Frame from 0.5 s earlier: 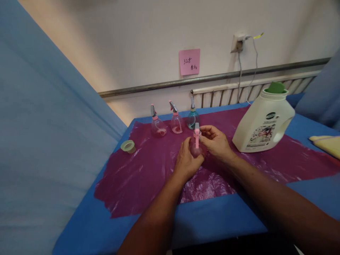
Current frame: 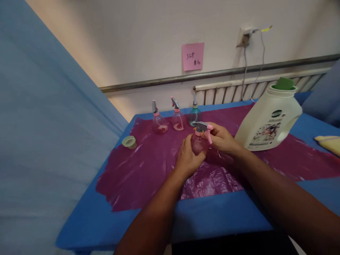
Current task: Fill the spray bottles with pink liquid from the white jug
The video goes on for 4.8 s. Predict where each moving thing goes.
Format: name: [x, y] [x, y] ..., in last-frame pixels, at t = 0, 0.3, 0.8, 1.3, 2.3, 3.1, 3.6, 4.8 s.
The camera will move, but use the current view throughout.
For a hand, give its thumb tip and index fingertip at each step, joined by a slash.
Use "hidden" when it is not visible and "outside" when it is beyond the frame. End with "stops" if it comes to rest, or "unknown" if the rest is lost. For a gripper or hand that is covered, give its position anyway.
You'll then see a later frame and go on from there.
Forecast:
pink spray bottle with grey and pink trigger head: [199, 141] [197, 141] [196, 141] [196, 139] [196, 140] [197, 140] [196, 139] [218, 116]
right hand: [198, 136]/[198, 130] [195, 136]/[201, 128] [192, 136]/[196, 130] [196, 130]/[192, 130] [196, 132]/[192, 128] [196, 134]/[195, 130] [194, 135]/[196, 131] [222, 105]/[227, 97]

